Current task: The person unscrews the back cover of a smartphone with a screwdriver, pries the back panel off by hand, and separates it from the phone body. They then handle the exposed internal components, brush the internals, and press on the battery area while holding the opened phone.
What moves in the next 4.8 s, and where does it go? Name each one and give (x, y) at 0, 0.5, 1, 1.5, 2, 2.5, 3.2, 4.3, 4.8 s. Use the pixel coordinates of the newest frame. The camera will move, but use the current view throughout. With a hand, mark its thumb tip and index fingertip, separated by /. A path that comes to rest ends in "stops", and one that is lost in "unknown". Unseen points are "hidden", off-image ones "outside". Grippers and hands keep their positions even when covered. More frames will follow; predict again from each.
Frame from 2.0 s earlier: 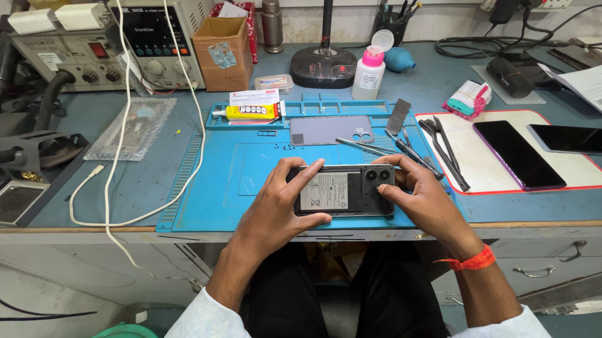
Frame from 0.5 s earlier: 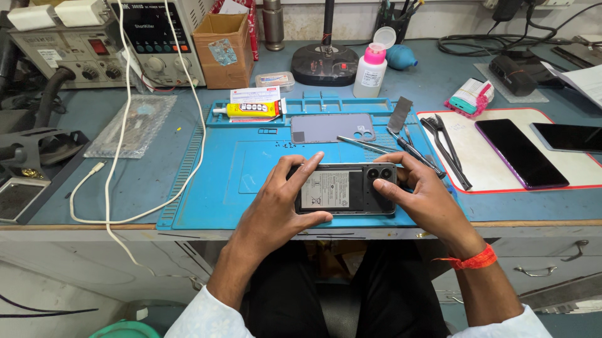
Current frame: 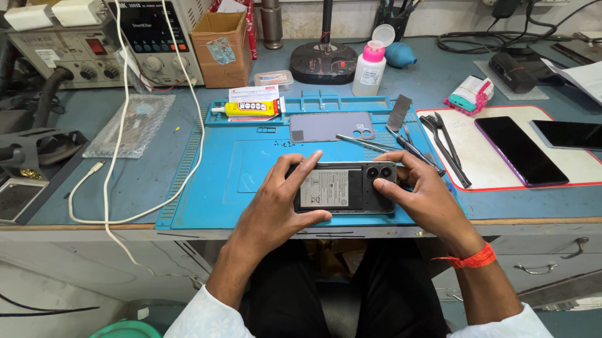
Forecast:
smartphone with exposed battery: (342, 188) (339, 187) (347, 158) (352, 143) (361, 155) (363, 153) (360, 162) stops
left hand: (330, 221)/(319, 149) (310, 183)/(306, 160) (305, 157)/(316, 162) (344, 187)/(338, 151) (386, 225)/(369, 162) (351, 169)/(344, 139) (353, 177)/(343, 145) stops
right hand: (376, 183)/(376, 165) (382, 177)/(376, 153) (414, 154)/(401, 136) (356, 182)/(373, 132) (390, 148)/(340, 152) (396, 139)/(340, 143) (394, 147)/(336, 156) stops

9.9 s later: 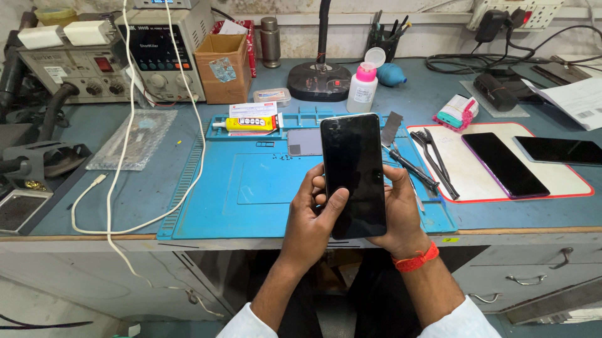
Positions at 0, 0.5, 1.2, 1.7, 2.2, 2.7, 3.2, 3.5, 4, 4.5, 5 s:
smartphone with exposed battery: (353, 176) (353, 176) (352, 175) (355, 171) (355, 172) (356, 172) (356, 171) (356, 171) (365, 162) (337, 193) (344, 199)
left hand: (348, 191)/(337, 160) (347, 191)/(337, 160) (348, 191)/(338, 161) (290, 154)/(285, 132) (278, 158)/(277, 153) (277, 160)/(276, 156) (279, 162)/(274, 160) (282, 163)/(274, 162) (279, 151)/(276, 147) (287, 162)/(287, 150) (290, 163)/(278, 160)
right hand: (385, 163)/(332, 169) (385, 163)/(332, 169) (386, 163)/(334, 169) (383, 161)/(332, 156) (385, 160)/(332, 156) (384, 160)/(333, 155) (385, 159)/(332, 154) (385, 160)/(334, 156) (395, 149)/(345, 152) (335, 215)/(322, 182) (389, 168)/(397, 146)

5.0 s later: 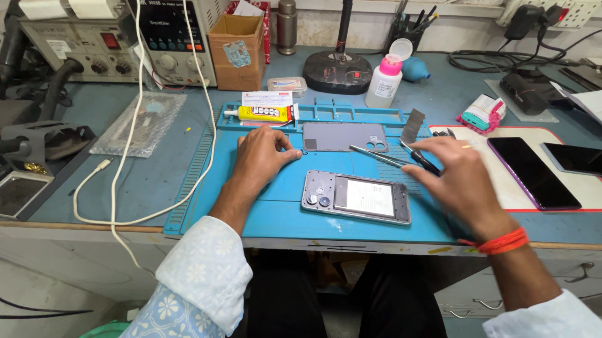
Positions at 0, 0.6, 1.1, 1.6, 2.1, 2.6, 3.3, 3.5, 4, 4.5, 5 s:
black precision screwdriver: (424, 162) (440, 128) (387, 135) (385, 142) (387, 143) (386, 146) (391, 147) (394, 145) (346, 143) (330, 145) (312, 152)
tiny black screw: hidden hidden hidden hidden hidden hidden hidden hidden (306, 176) (310, 184) (313, 188)
left hand: (299, 157)/(287, 153) (295, 157)/(291, 152) (300, 158)/(297, 156) (296, 157)/(300, 154) (295, 159)/(299, 156) (297, 156)/(294, 155) (304, 160)/(298, 157) (313, 148)/(308, 147) (308, 180)/(299, 153) (311, 188)/(307, 163) (295, 197)/(310, 165)
right hand: (405, 168)/(415, 146) (443, 131)/(447, 127) (395, 138)/(399, 137) (389, 147)/(394, 145) (390, 147)/(394, 147) (389, 150)/(393, 147) (399, 146)/(402, 140) (400, 144)/(404, 137) (361, 139)/(377, 104) (343, 146)/(349, 106) (330, 148)/(328, 115)

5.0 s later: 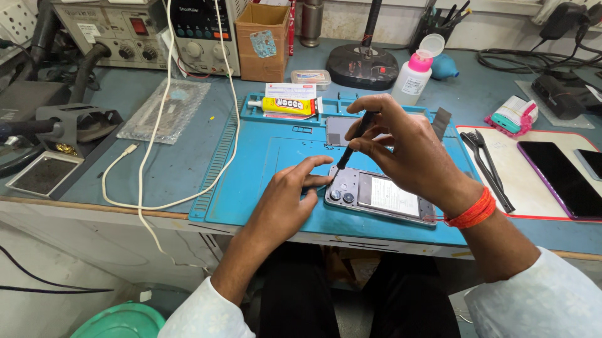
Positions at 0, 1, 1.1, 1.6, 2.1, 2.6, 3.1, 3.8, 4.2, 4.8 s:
black precision screwdriver: (352, 147) (346, 143) (342, 144) (348, 147) (346, 150) (346, 150) (378, 135) (376, 136) (375, 138) (373, 140)
left hand: (312, 191)/(330, 160) (332, 213)/(332, 152) (331, 215)/(328, 160) (335, 219)/(329, 163) (335, 218)/(328, 165) (335, 216)/(328, 166) (307, 151)/(304, 140) (322, 154)/(321, 152) (324, 164)/(326, 142) (323, 162)/(330, 139)
right hand: (352, 144)/(353, 111) (341, 143)/(347, 108) (329, 143)/(328, 101) (339, 143)/(348, 119) (331, 153)/(336, 123) (340, 152)/(349, 121) (383, 125)/(399, 108) (385, 124)/(403, 106) (384, 128)/(400, 108) (382, 130)/(397, 109)

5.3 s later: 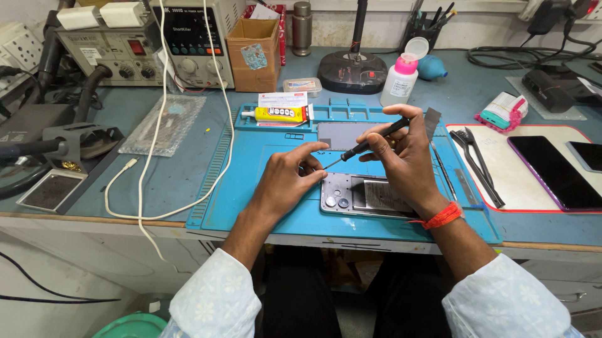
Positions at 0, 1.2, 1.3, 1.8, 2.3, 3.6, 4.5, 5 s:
black precision screwdriver: (366, 145) (344, 141) (343, 141) (338, 143) (335, 146) (336, 146) (337, 147) (332, 147)
tiny black screw: (323, 170) (330, 180) stops
left hand: (325, 175)/(328, 146) (325, 183)/(331, 162) (325, 183)/(330, 162) (325, 184)/(331, 163) (320, 174)/(327, 157) stops
right hand: (371, 136)/(385, 113) (338, 141)/(346, 102) (338, 140)/(341, 104) (332, 143)/(328, 103) (335, 139)/(323, 97) (328, 146)/(322, 108) (331, 147)/(336, 108) (321, 151)/(324, 111)

